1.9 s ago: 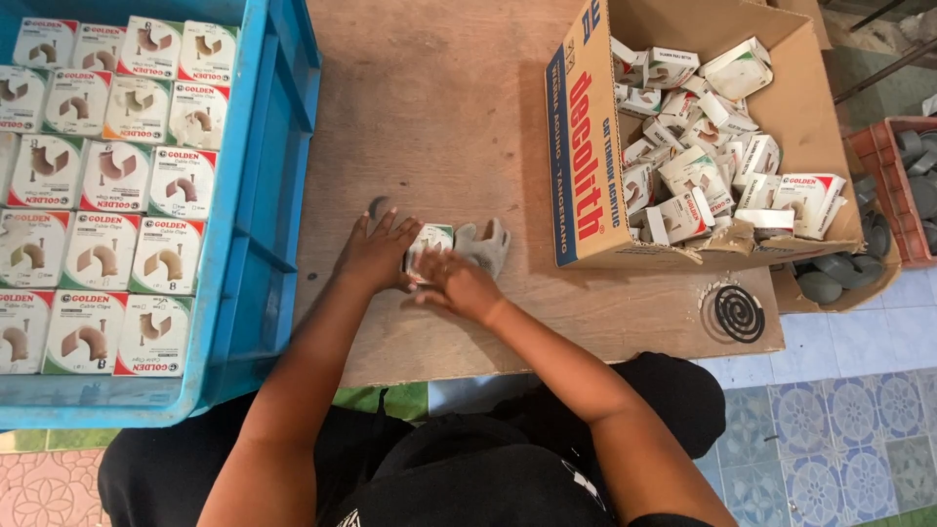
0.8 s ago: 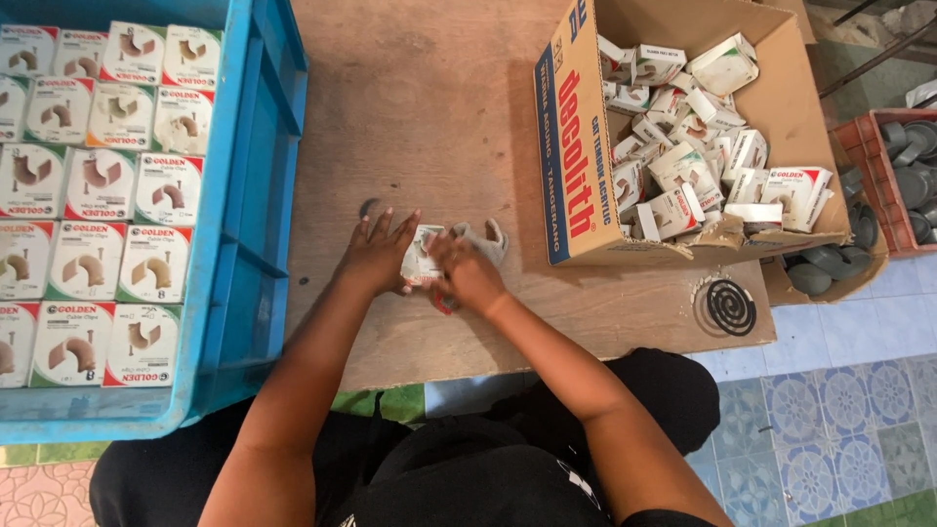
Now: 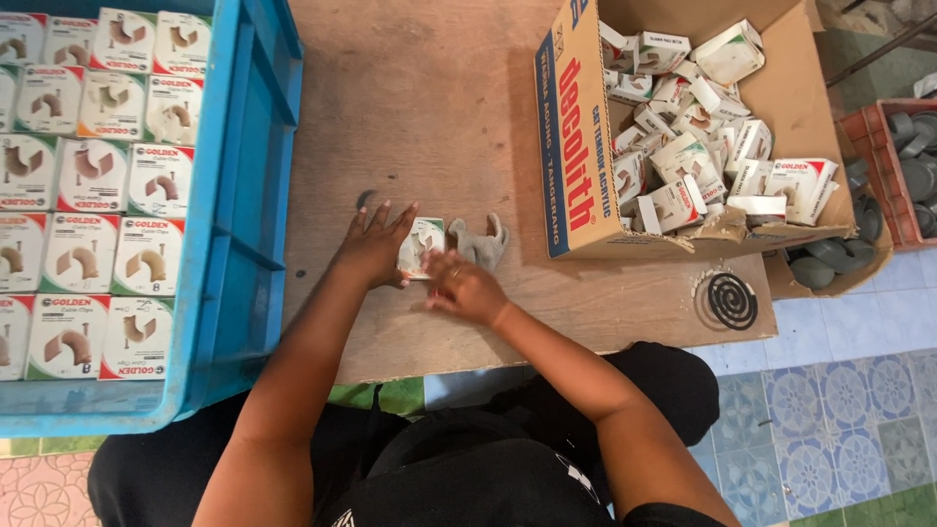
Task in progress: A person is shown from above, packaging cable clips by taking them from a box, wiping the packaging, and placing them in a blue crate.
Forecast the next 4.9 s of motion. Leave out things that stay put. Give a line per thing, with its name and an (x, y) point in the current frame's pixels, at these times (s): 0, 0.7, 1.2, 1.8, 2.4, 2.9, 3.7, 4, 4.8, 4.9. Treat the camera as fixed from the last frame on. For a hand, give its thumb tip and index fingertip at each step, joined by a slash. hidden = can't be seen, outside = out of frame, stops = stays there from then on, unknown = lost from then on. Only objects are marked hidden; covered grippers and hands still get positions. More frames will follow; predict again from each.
grey work glove with red cuff: (476, 249) (469, 247) (482, 253) (482, 253) (482, 253) (482, 253) (482, 253) (468, 255) (464, 281) (459, 282)
left hand: (407, 286)/(413, 208) (406, 295)/(413, 207) (416, 286)/(416, 215) (403, 254)/(414, 197) (411, 234)/(416, 225) (408, 253)/(402, 227) (420, 282)/(407, 232) stops
right hand: (419, 305)/(420, 270) (403, 317)/(399, 277) (427, 272)/(437, 213) (428, 259)/(418, 195) (424, 247)/(424, 217) (428, 248)/(419, 228) (438, 248)/(441, 217) (454, 228)/(448, 219) (447, 251)/(441, 240) (434, 254)/(430, 246)

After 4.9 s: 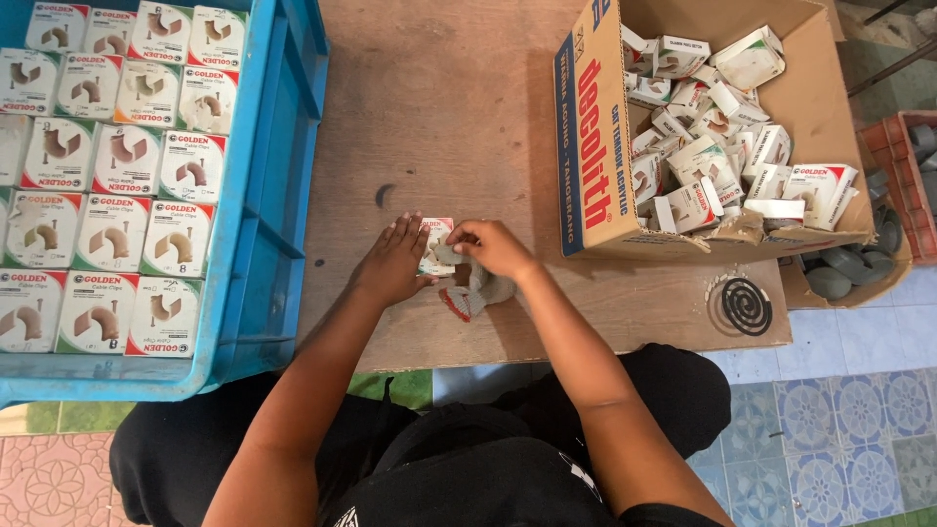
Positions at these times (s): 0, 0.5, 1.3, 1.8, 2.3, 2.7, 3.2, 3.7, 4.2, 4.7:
grey work glove with red cuff: (477, 278) (491, 269) (498, 259) (500, 259) (492, 242) stops
left hand: (436, 282)/(425, 230) (436, 282)/(426, 230) (430, 282)/(426, 229) (431, 283)/(417, 212) (424, 281)/(416, 208) (417, 281)/(422, 216) (428, 284)/(421, 219) stops
right hand: (452, 251)/(448, 242) (440, 283)/(439, 252) (428, 265)/(437, 221) (428, 289)/(428, 252) (406, 249)/(413, 219) (419, 309)/(414, 269) (421, 285)/(417, 250) (424, 292)/(417, 263) (418, 254)/(417, 225) (413, 262)/(415, 226)

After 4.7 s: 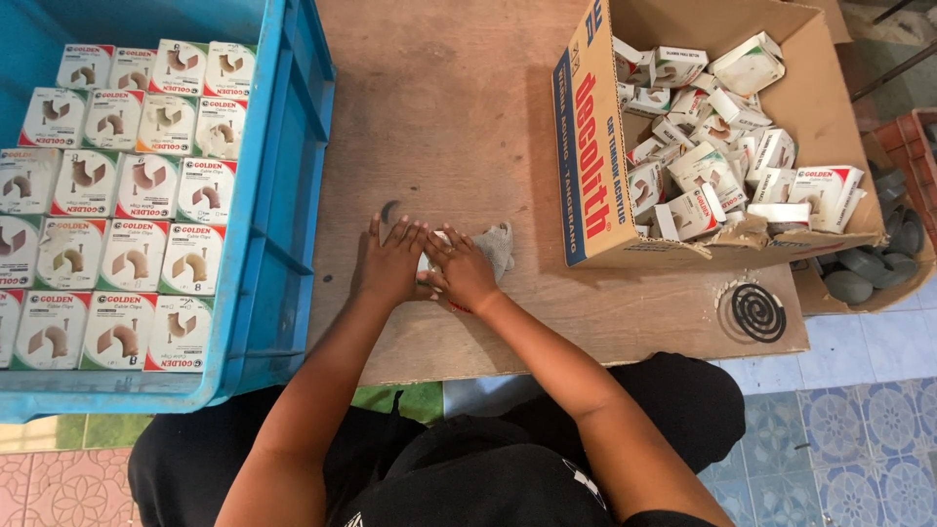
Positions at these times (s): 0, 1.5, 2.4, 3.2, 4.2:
small white Golden cable clip box: (432, 259) (436, 257) (431, 258) (439, 261) (452, 237)
left hand: (434, 295)/(426, 227) (427, 289)/(423, 228) (421, 297)/(425, 208) (428, 294)/(425, 231) (436, 288)/(432, 199)
right hand: (419, 274)/(420, 240) (440, 290)/(430, 248) (434, 293)/(419, 248) (443, 300)/(434, 240) (464, 285)/(453, 217)

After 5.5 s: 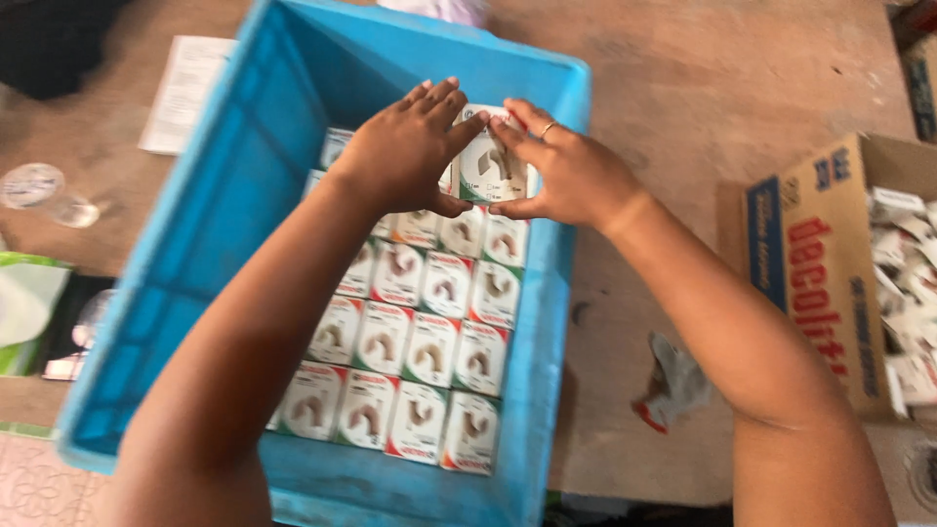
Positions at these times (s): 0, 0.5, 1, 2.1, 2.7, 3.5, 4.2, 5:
small white Golden cable clip box: (490, 154) (387, 130) (380, 146) (384, 154) stops
left hand: (467, 213)/(480, 113) (373, 171)/(383, 105) (358, 173)/(383, 124) (373, 179)/(393, 133) (374, 171)/(387, 140) (362, 205)/(346, 147) (637, 386)/(633, 290) (675, 416)/(677, 358)
right hand: (497, 211)/(496, 120) (398, 167)/(393, 112) (379, 172)/(386, 135) (382, 172)/(383, 133) (387, 170)/(382, 141) (374, 213)/(347, 144) (659, 389)/(640, 296) (673, 414)/(669, 354)

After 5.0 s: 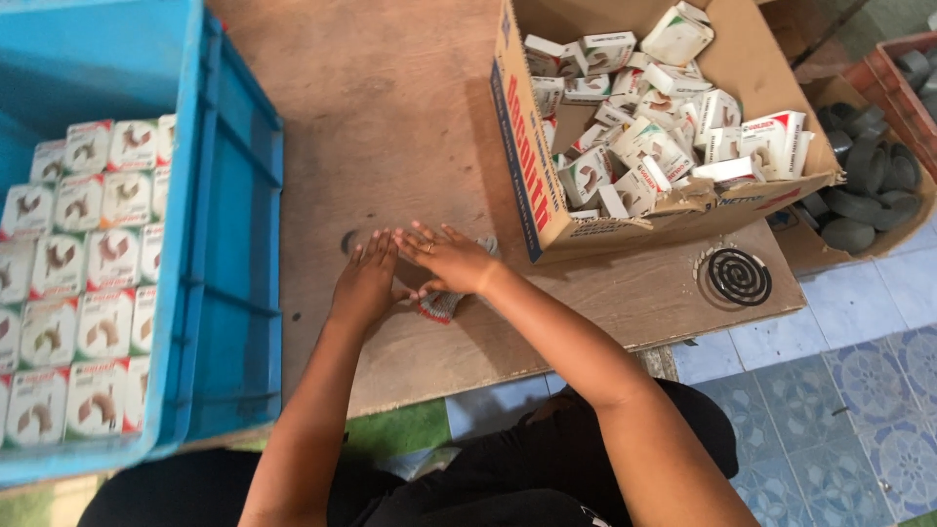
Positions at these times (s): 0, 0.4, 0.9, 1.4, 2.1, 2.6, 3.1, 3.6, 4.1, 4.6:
small white Golden cable clip box: (649, 148) (649, 148) (649, 148) (649, 148) (649, 148) (649, 148) (649, 148) (660, 142) (661, 138) (673, 100)
left hand: (410, 295)/(396, 241) (412, 282)/(402, 231) (462, 234)/(469, 150) (581, 175)/(604, 95) (657, 158)/(656, 99) (657, 168)/(634, 129) (675, 177)/(634, 127) (680, 178)/(635, 123) (667, 177)/(641, 119) (656, 152)/(664, 68)
right hand: (421, 297)/(396, 242) (420, 287)/(405, 242) (472, 235)/(472, 153) (592, 172)/(610, 92) (679, 171)/(665, 96) (697, 163)/(646, 122) (692, 161)/(643, 128) (682, 164)/(654, 121) (667, 161)/(659, 111) (673, 142)/(682, 74)

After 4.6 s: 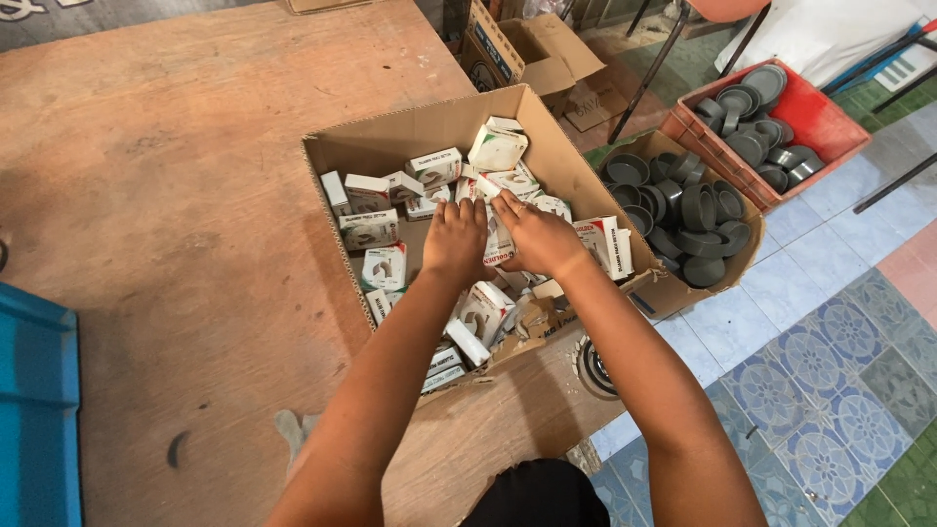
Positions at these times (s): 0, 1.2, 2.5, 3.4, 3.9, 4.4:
grey work glove with red cuff: (296, 436) (296, 436) (316, 472) (301, 473) (305, 462) (307, 457)
small white Golden cable clip box: (495, 231) (214, 422) (222, 503) (216, 509) stops
left hand: (494, 282)/(476, 204) (248, 470)/(196, 380) outside/(211, 469) outside/(204, 473) outside/(202, 471) outside/(207, 473)
right hand: (506, 270)/(497, 204) (262, 441)/(219, 366) (271, 470)/(271, 430) (248, 475)/(236, 460) outside/(239, 483) outside/(229, 471)

